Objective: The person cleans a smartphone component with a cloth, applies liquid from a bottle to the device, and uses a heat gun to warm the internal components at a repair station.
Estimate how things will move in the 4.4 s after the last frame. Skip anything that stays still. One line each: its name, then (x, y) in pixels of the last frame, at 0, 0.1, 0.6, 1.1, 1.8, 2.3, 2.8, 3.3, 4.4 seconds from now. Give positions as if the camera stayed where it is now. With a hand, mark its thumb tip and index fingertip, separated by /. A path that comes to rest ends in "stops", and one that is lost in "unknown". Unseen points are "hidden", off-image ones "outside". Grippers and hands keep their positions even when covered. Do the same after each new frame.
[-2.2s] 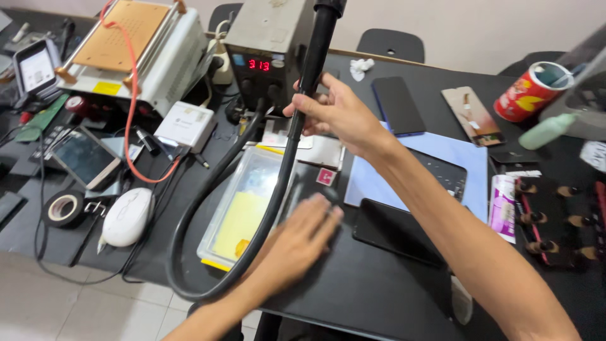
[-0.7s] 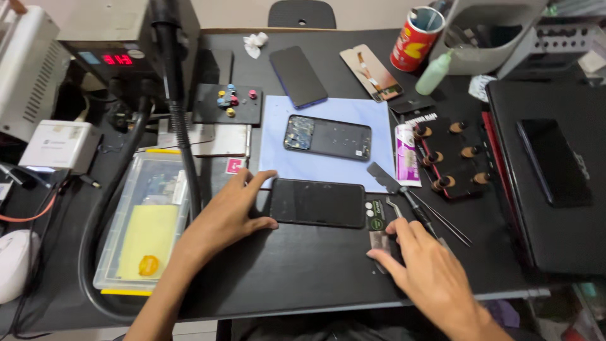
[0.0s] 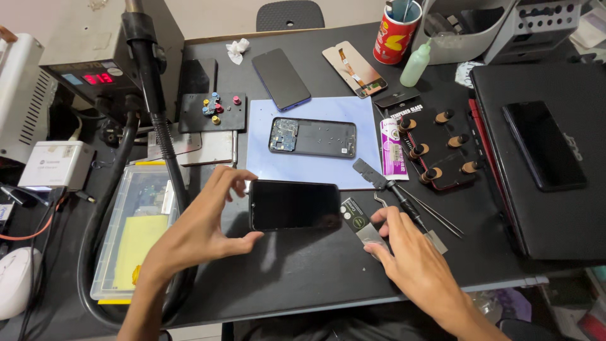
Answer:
black phone screen panel with flex cable: (294, 206) (292, 204) (307, 209) (302, 197) (307, 203) (287, 195) (282, 190) stops
thin metal pry tool with black label: (366, 232) (366, 232) (381, 216) (390, 212) (394, 188) (389, 192) (381, 193) (369, 194) (351, 206)
left hand: (259, 241)/(255, 179) (261, 241)/(258, 175) (292, 238)/(315, 174) (303, 187)/(305, 172) (307, 180)/(309, 166) (299, 177)/(307, 170) (291, 154)/(311, 158) (285, 153)/(303, 155) (286, 158)/(304, 162)
right hand: (368, 246)/(380, 217) (368, 247)/(377, 217) (384, 230)/(395, 223) (377, 216)/(386, 212) (359, 190)/(373, 179) (342, 188)/(347, 178) (339, 179)/(346, 172) (327, 179)/(335, 170) (313, 173)/(321, 169)

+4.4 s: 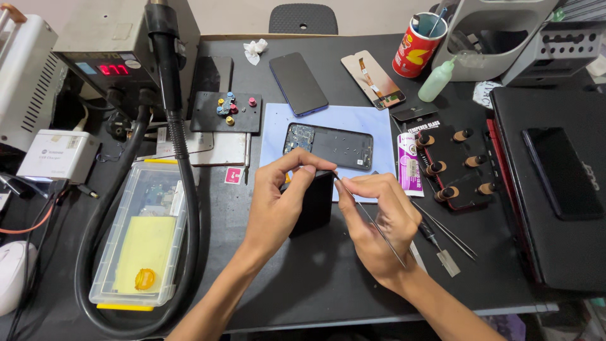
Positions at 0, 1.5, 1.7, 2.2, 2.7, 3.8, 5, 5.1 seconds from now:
black phone screen panel with flex cable: (310, 203) (310, 206) (310, 205) (307, 203) (306, 201) (309, 207) (308, 215) (309, 216)
thin metal pry tool with black label: (372, 221) (379, 221) (381, 221) (369, 227) (396, 222) (382, 213) (372, 240) (373, 243)
right hand: (340, 186)/(350, 183) (342, 192)/(350, 190) (343, 194)/(352, 192) (335, 203)/(343, 202) (355, 210)/(360, 207) (341, 191)/(347, 185) (339, 224)/(345, 227) (340, 229)/(347, 231)

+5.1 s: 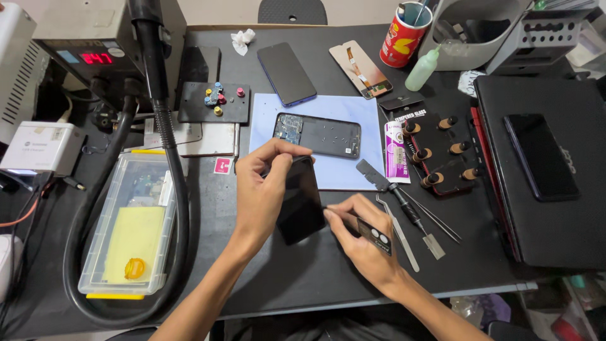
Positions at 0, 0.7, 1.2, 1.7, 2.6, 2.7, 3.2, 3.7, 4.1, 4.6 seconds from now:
thin metal pry tool with black label: (360, 226) (367, 187) (361, 187) (357, 194) (358, 223) (358, 226) (380, 206) (361, 185) (363, 189) (358, 191)
right hand: (328, 214)/(335, 216) (326, 169)/(330, 161) (322, 167)/(328, 162) (321, 168)/(328, 165) (327, 207)/(335, 209) (328, 212)/(335, 212) (340, 193)/(347, 193) (321, 168)/(325, 165) (323, 168)/(328, 164) (321, 172)/(327, 171)

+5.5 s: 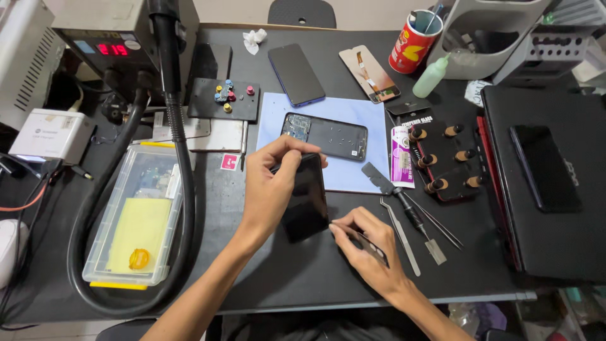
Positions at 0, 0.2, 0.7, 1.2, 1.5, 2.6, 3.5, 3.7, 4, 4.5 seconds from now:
thin metal pry tool with black label: (362, 242) (380, 227) (376, 192) (370, 198) (371, 198) (379, 227) (377, 196) (371, 200) (368, 200) (366, 225)
right hand: (334, 225)/(340, 225) (344, 214)/(349, 214) (335, 171)/(339, 168) (333, 171)/(340, 169) (333, 172)/(339, 172) (344, 218)/(350, 222) (336, 172)/(341, 171) (333, 172)/(341, 171) (332, 172)/(338, 171) (333, 209)/(340, 213)

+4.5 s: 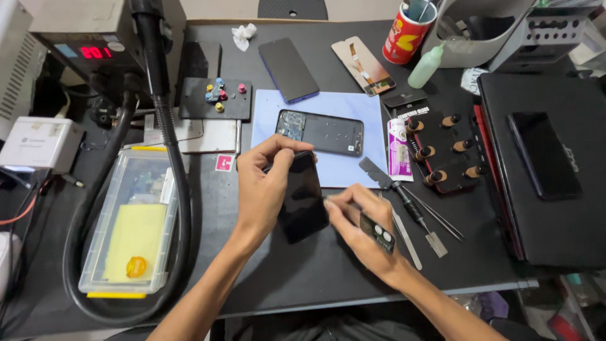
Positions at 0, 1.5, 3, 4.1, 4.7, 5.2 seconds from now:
thin metal pry tool with black label: (363, 222) (372, 192) (361, 231) (372, 195) (367, 195) (363, 220)
right hand: (329, 208)/(335, 211) (329, 167)/(335, 164) (329, 218)/(336, 218) (326, 173)/(331, 169) (325, 172)/(330, 172) (326, 204)/(331, 209)

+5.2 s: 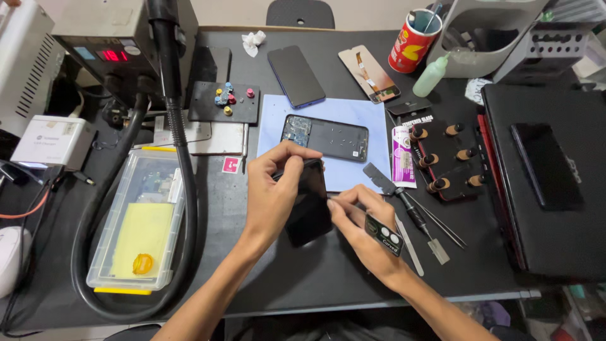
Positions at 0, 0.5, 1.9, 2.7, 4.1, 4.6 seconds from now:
thin metal pry tool with black label: (367, 224) (367, 234) (377, 205) (368, 240) (346, 215) (348, 195)
left hand: (299, 159)/(317, 161) (305, 165)/(323, 167) (309, 165)/(326, 168) (306, 161)/(324, 165) (302, 165)/(320, 167) (303, 167)/(318, 166)
right hand: (331, 207)/(336, 212) (340, 232)/(349, 229) (337, 178)/(343, 180) (335, 227)/(344, 231) (331, 178)/(334, 169) (330, 180)/(339, 175)

